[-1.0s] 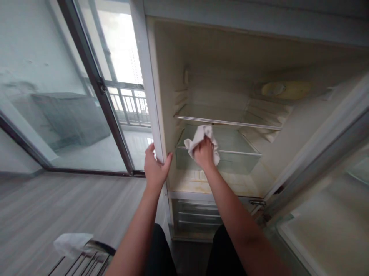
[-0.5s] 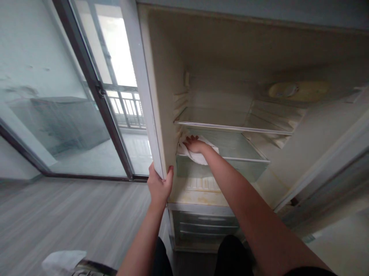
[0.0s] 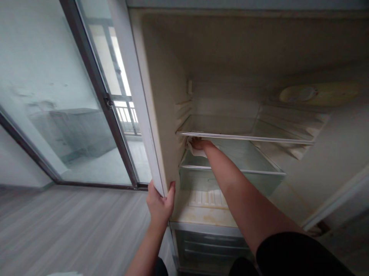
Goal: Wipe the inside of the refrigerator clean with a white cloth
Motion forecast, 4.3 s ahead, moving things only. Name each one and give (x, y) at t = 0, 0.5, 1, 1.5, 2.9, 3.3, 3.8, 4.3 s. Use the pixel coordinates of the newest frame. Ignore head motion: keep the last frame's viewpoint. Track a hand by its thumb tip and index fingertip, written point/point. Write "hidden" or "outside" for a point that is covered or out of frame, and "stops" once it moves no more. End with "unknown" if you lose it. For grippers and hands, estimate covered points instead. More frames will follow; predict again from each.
white cloth: (197, 148) (213, 148) (241, 148) (252, 156) (222, 149) (242, 150) (218, 159) (174, 174)
left hand: (171, 183)/(160, 178) (171, 183)/(159, 179) (172, 182)/(159, 179) (174, 182)/(160, 175) (172, 182)/(159, 178) (172, 183)/(159, 178) (173, 182)/(160, 175) (164, 186)/(161, 175)
right hand: (188, 141)/(191, 138) (210, 143)/(209, 138) (239, 143)/(239, 140) (249, 151)/(256, 147) (213, 143)/(219, 138) (237, 145)/(237, 142) unknown

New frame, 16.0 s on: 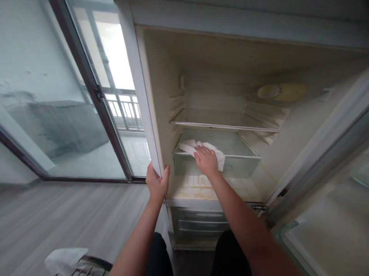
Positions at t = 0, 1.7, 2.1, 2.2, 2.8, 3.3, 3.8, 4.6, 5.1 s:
white cloth: (202, 153) hidden (210, 183) (209, 187) (212, 212) (214, 221) (200, 237) (179, 197) (186, 198)
clear plastic drawer: (216, 161) (216, 161) (215, 164) (215, 166) (217, 177) (216, 180) stops
left hand: (167, 168)/(157, 162) (167, 167)/(156, 162) (167, 167)/(157, 163) (167, 167)/(157, 162) (160, 182)/(159, 180) (165, 182)/(157, 177) (164, 175)/(154, 171) (168, 159)/(157, 148) (167, 159)/(156, 147)

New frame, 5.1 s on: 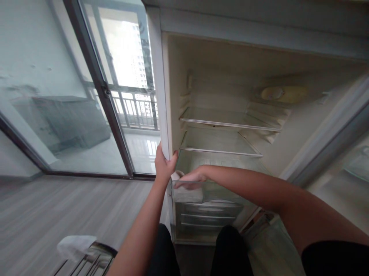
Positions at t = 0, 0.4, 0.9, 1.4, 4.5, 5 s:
white cloth: (193, 188) (198, 189) (256, 184) (240, 177) hidden hidden

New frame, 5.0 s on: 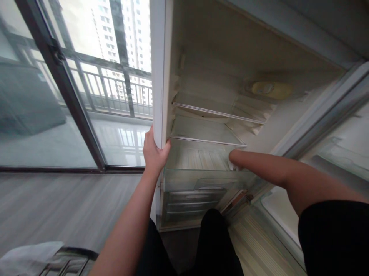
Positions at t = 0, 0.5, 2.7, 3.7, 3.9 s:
white cloth: hidden (227, 174) hidden hidden (176, 169)

